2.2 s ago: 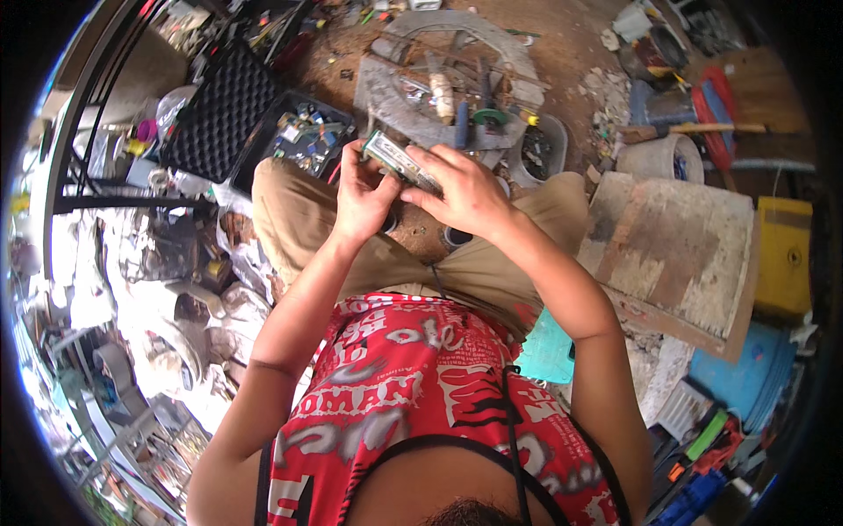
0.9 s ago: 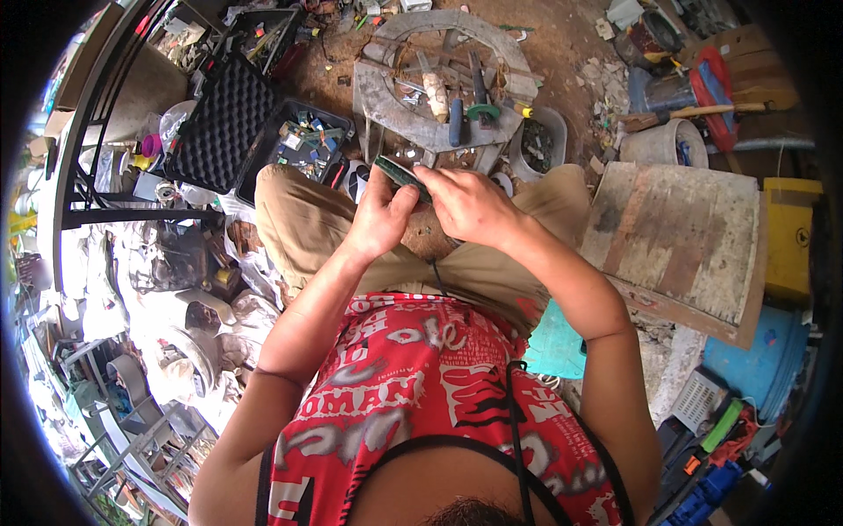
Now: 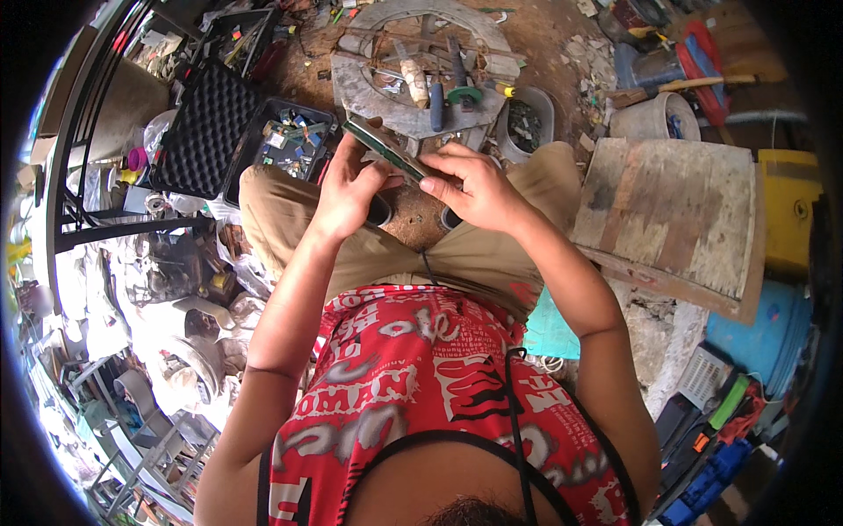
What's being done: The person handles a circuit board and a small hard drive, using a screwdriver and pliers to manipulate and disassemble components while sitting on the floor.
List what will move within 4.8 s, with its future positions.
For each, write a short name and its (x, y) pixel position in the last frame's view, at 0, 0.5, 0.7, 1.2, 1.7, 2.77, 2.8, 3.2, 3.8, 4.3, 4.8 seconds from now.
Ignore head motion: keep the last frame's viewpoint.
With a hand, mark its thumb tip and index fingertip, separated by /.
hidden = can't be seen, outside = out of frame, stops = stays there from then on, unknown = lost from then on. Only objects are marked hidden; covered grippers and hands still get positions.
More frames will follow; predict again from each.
green RAM circuit board: (385, 151) (380, 143) (377, 141) (386, 151) (378, 164) (341, 166) (342, 167) (358, 170) (199, 125) (271, 191) (271, 173)
silver metal heat spreader strip: (386, 142) (382, 130) (381, 128) (399, 124) (417, 114) (475, 90) (470, 87) hidden hidden hidden hidden
left hand: (385, 153)/(386, 127) (417, 158)/(419, 137) (417, 153)/(422, 136) (408, 167)/(415, 155) (381, 172)/(402, 168) (346, 163)/(369, 170) (347, 164)/(370, 171) (383, 196)/(392, 157) (211, 123)/(210, 117) (275, 194)/(269, 200) (280, 173)/(263, 171)
right hand: (424, 185)/(424, 159) (435, 164)/(436, 140) (435, 159)/(439, 143) (443, 141)/(451, 139) (456, 108)/(465, 113) (499, 87)/(486, 101) (495, 83)/(483, 97) (454, 52)/(449, 65) (536, 130)/(529, 119) (530, 114)/(534, 112) (540, 110)/(546, 110)

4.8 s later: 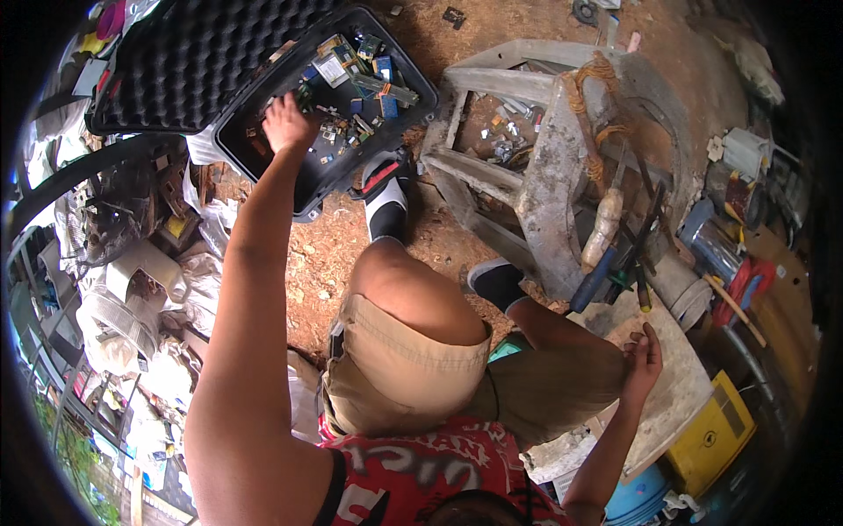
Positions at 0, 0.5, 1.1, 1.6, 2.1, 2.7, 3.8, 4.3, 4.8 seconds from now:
green RAM circuit board: (298, 99) (288, 114) hidden hidden hidden hidden hidden hidden hidden
flat silver drive card with white label: (332, 70) (328, 64) (245, 170) (579, 510) (572, 505) (571, 492) (570, 488) stops
left hand: (311, 112)/(288, 95) (343, 69)/(320, 88) (274, 156)/(282, 151) (545, 473)/(561, 461) (555, 471)/(573, 458) (557, 463)/(584, 443) (566, 451)/(568, 433) (564, 440)/(567, 422) (560, 440)/(577, 412)
right hand: (644, 337)/(645, 323) (640, 335)/(642, 322) (619, 341)/(626, 328) (582, 462)/(605, 437) (578, 468)/(593, 447) (572, 445)/(563, 437) (562, 449)/(558, 432) (559, 449)/(566, 425) (556, 457)/(574, 433)

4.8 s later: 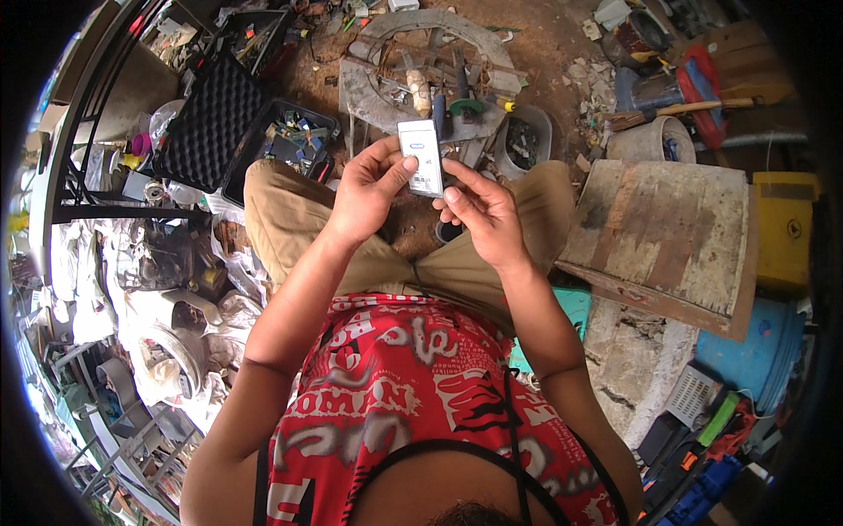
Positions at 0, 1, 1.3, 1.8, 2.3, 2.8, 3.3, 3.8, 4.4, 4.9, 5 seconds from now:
flat silver drive card with white label: (421, 159) (399, 161) (400, 165) (417, 173) (418, 174) (419, 173) (351, 173) (322, 153) (384, 206) (387, 215) (394, 205)
left hand: (411, 160)/(418, 141) (385, 155)/(419, 139) (403, 159)/(406, 142) (415, 188)/(416, 175) (415, 192)/(416, 178) (414, 201)/(390, 142) (343, 168)/(335, 149) (315, 167)/(323, 139) (380, 197)/(372, 187) (383, 208)/(376, 196) (392, 204)/(384, 188)
right hand: (448, 194)/(442, 162) (443, 199)/(438, 173) (441, 202)/(438, 174) (453, 192)/(449, 161) (454, 191)/(449, 161) (446, 187)/(444, 173) (525, 113)/(523, 102) (559, 223)/(562, 221) (506, 226)/(513, 224) (532, 209)/(540, 207) (544, 209)/(549, 209)

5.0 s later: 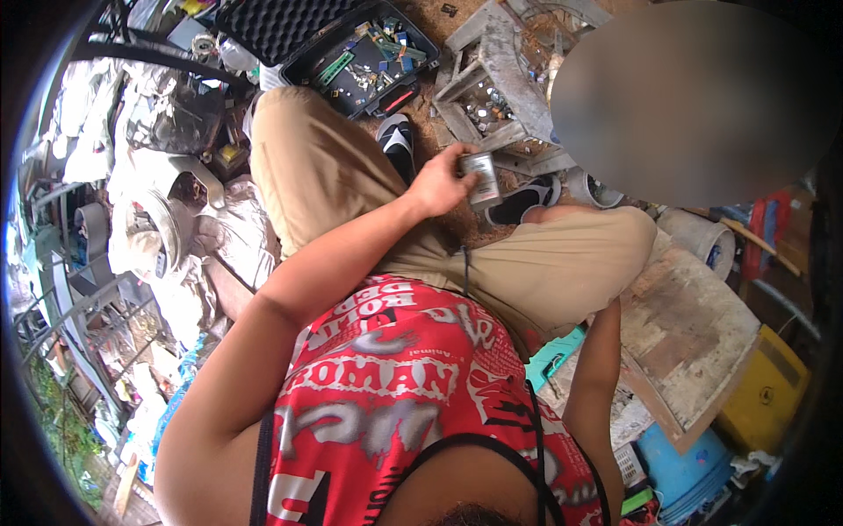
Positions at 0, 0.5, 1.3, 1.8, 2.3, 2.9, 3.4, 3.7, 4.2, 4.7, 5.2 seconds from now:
flat silver drive card with white label: (477, 178) (469, 68) (510, 47) (500, 50) (504, 129) (473, 128) (506, 120) stops
yellow and black pliers: hidden hidden hidden hidden (623, 208) (566, 213) (575, 215) (560, 213) (550, 211) stops
left hand: (476, 176)/(473, 154) (464, 63)/(450, 38) (509, 35)/(495, 21) (498, 38)/(490, 25) (507, 138)/(513, 91) (406, 88)/(482, 127) (515, 141)/(517, 94) (522, 137)/(521, 91) (527, 142)/(527, 95) stops
right hand: (590, 241)/(593, 242) (618, 239)/(613, 222) (509, 154)/(511, 156) (520, 161)/(521, 165) (584, 230)/(597, 206) (562, 241)/(547, 204) (554, 245)/(546, 235) (542, 243)/(545, 228) stops

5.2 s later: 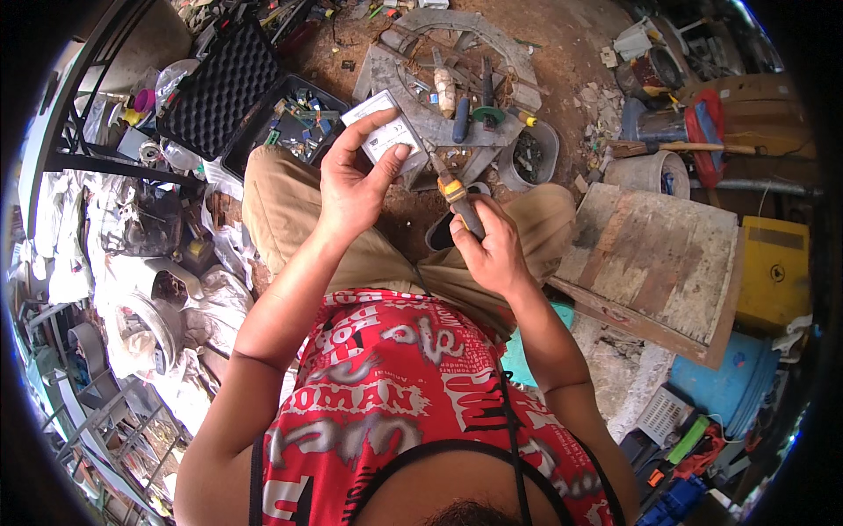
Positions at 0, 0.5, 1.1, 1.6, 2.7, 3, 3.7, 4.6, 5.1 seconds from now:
flat silver drive card with white label: (386, 133) (386, 134) (387, 136) (371, 139) (391, 128) (378, 121) (394, 128) (401, 158) (422, 158)
yellow and black pliers: (457, 196) (456, 197) (456, 200) (451, 199) (446, 198) (481, 180) (461, 185) (477, 169) (485, 170)
left hand: (405, 148)/(393, 114) (406, 148)/(394, 114) (407, 150)/(398, 117) (392, 156)/(356, 122) (403, 119)/(393, 106) (372, 109)/(394, 106) (404, 132)/(398, 105) (403, 141)/(431, 150) (399, 121)/(424, 164)
right hand: (460, 222)/(460, 213) (457, 224)/(459, 215) (460, 224)/(462, 218) (460, 229)/(469, 215) (443, 224)/(446, 213) (470, 209)/(465, 203) (453, 213)/(457, 209) (500, 198)/(496, 171) (493, 199)/(499, 177)

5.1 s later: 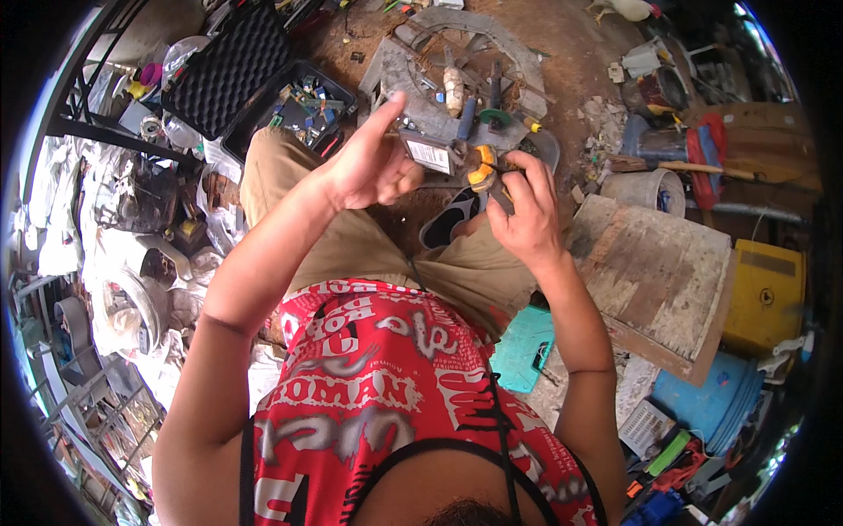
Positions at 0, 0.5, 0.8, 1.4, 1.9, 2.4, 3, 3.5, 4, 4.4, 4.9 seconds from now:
flat silver drive card with white label: (428, 153) (419, 144) (420, 148) (425, 157) (422, 165) (436, 149) (331, 91) (361, 107) (393, 114) (397, 119) (383, 119)
yellow and black pliers: (489, 170) (482, 178) (473, 174) (477, 188) (462, 188) (461, 175) (560, 164) (500, 176) (462, 166) (449, 173) (464, 171)
left hand: (408, 114)/(429, 158) (429, 125)/(427, 117) (429, 131)/(426, 121) (433, 136)/(432, 128) (407, 129)/(429, 126) (415, 118)/(426, 112) (319, 62)/(339, 71) (348, 70)/(372, 82) (373, 88)/(385, 77) (372, 96)/(384, 90) (362, 104)/(374, 91)
right hand: (494, 199)/(502, 177) (476, 199)/(476, 181) (471, 197)/(474, 172) (469, 208)/(469, 198) (467, 226)/(460, 225) (434, 200)/(431, 194) (533, 188)/(536, 183) (499, 202)/(496, 186) (473, 206)/(477, 170) (461, 210)/(465, 182) (470, 209)/(470, 187)

